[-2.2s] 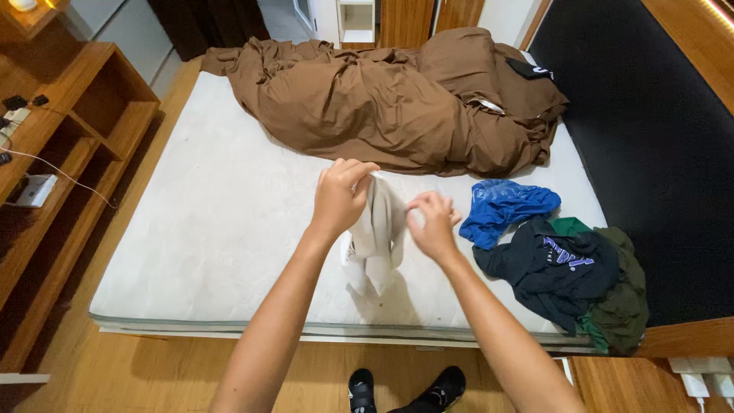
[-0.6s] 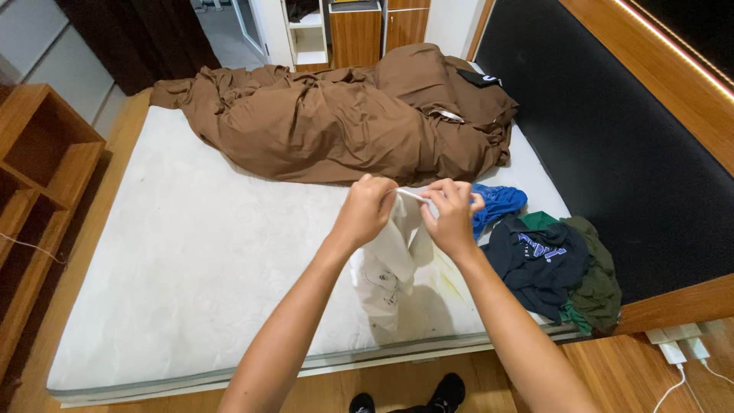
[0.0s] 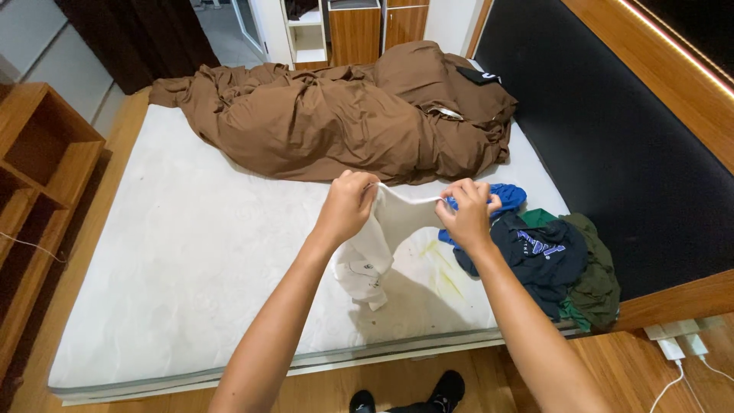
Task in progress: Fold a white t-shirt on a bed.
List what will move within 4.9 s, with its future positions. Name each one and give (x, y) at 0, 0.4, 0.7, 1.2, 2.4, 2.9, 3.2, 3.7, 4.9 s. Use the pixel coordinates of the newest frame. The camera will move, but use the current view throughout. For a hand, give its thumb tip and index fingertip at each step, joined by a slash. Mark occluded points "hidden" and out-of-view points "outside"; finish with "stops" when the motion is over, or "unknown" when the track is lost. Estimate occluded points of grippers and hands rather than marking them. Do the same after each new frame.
white t-shirt with skull print: (373, 239) (392, 256) (395, 264) (374, 264) (417, 232) (417, 232) (417, 239) (412, 269) (408, 262)
left hand: (377, 188)/(377, 182) (392, 210)/(394, 207) (396, 217)/(402, 211) (388, 216)/(393, 210) (355, 201)/(356, 194) (322, 204)/(320, 204) (326, 205)/(325, 201) (383, 213)/(384, 207) (377, 210)/(382, 197)
right hand: (438, 204)/(443, 200) (413, 206)/(415, 200) (406, 215)/(408, 211) (420, 224)/(416, 216) (497, 179)/(494, 173) (518, 180)/(515, 176) (518, 188)/(514, 186) (461, 222)/(455, 215) (455, 205)/(449, 199)

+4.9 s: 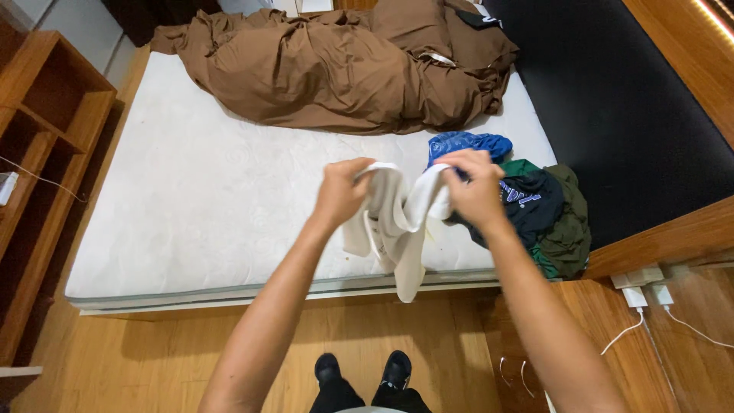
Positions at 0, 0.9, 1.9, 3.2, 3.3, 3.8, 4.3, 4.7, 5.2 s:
white t-shirt with skull print: (397, 224) (345, 241) (353, 281) (370, 238) (370, 232) (393, 249) (395, 246) (388, 243) (389, 242)
left hand: (370, 174)/(375, 162) (260, 222)/(260, 212) (272, 238)/(271, 234) (292, 199)/(292, 198) (293, 195)/(295, 193) (346, 222)/(346, 220) stops
right hand: (444, 171)/(439, 164) (469, 195)/(470, 192) (473, 242)/(472, 235) (465, 192)/(461, 190) (465, 187)/(460, 186) (454, 224)/(451, 219) (423, 234)/(421, 229) (414, 238)/(410, 232) (415, 234)/(414, 233)

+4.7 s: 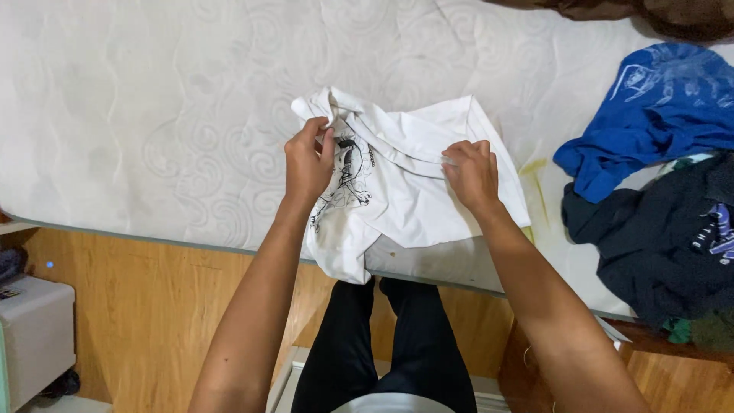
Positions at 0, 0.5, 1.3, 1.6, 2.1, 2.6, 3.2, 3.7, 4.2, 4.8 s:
white t-shirt with skull print: (396, 184) (398, 176) (441, 173) (432, 163) (419, 131) (416, 137) (414, 151) (412, 186) (409, 207) (411, 213)
left hand: (331, 130)/(326, 120) (330, 128)/(327, 117) (331, 45)/(323, 30) (392, 104)/(371, 56) (399, 122)/(393, 89) (392, 136)/(385, 107) (388, 147)/(381, 117) (388, 191)/(384, 162) (390, 211)/(385, 181) (425, 187)/(425, 157)
right hand: (445, 170)/(443, 157) (449, 157)/(449, 154) (631, 77)/(636, 70) (531, 118)/(552, 83) (468, 131)/(479, 104) (465, 142)/(477, 113) (460, 153)/(473, 126) (456, 194)/(470, 169) (454, 221)/(467, 200) (496, 167)/(514, 140)

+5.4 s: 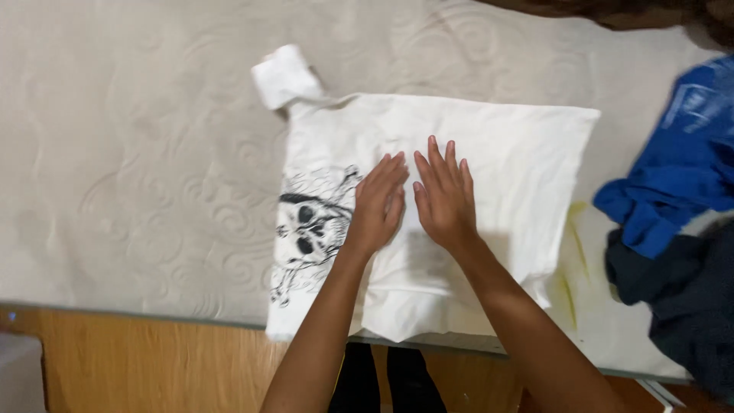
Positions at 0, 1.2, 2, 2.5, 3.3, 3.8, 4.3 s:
white t-shirt with skull print: (407, 224) (411, 222) (346, 237) (341, 234) (318, 230) (306, 239) (320, 233)
left hand: (401, 191)/(406, 167) (339, 252)/(328, 239) (261, 258)/(252, 247) (242, 248)/(221, 240) (214, 260)/(214, 257) (219, 262)/(206, 247) (207, 194)/(198, 161)
right hand: (417, 187)/(417, 154) (380, 243)/(363, 222) (295, 227)/(285, 219) (277, 234)/(268, 216) (233, 213)/(229, 199) (238, 223)/(225, 202) (283, 157)/(252, 146)

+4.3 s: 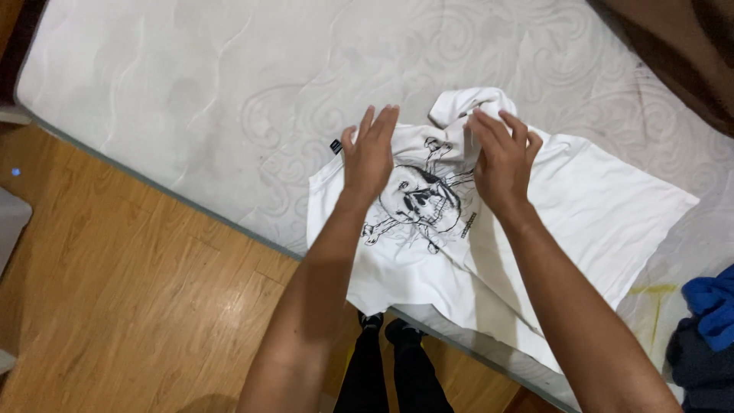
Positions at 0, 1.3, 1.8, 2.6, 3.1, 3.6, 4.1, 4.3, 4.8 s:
white t-shirt with skull print: (487, 224) (485, 193) (490, 208) (493, 210) (498, 235) (524, 230) (520, 229) (528, 229) (519, 230)
left hand: (380, 142)/(395, 109) (406, 160)/(399, 132) (407, 173)/(406, 142) (452, 169)/(453, 138) (511, 136)/(535, 114) (557, 107)/(564, 98) (592, 189)/(616, 159) (589, 190)/(613, 161) (575, 191)/(593, 163)
right hand: (487, 142)/(471, 121) (479, 163)/(494, 134) (492, 184)/(510, 154) (530, 193)/(541, 165) (659, 234)/(674, 206) (725, 215)/(725, 208) (664, 222)/(694, 202) (691, 218)/(730, 205) (612, 203)/(644, 181)

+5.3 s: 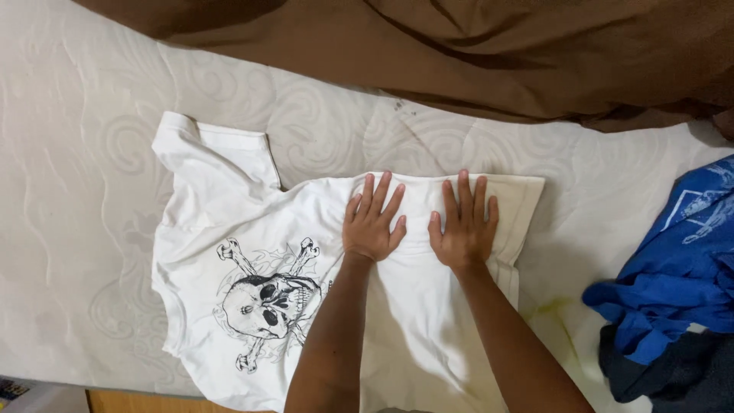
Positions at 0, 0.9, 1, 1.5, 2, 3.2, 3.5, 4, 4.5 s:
white t-shirt with skull print: (350, 289) (335, 285) (334, 278) (311, 269) (305, 274) (298, 282) (296, 279) stops
left hand: (403, 215)/(402, 184) (375, 208)/(376, 176) (331, 197)/(329, 166) (156, 136)/(149, 116) (169, 120)/(170, 118) (170, 128)/(163, 118) (165, 124)/(154, 112) (164, 123)/(160, 118) (245, 193)/(229, 156)
right hand: (437, 211)/(449, 181) (418, 197)/(429, 168) (385, 188)/(392, 159) (246, 143)/(255, 129) (253, 131)/(265, 124) (259, 125)/(271, 125) (253, 123)/(265, 119) (267, 140)/(278, 109) (267, 141)/(273, 109)

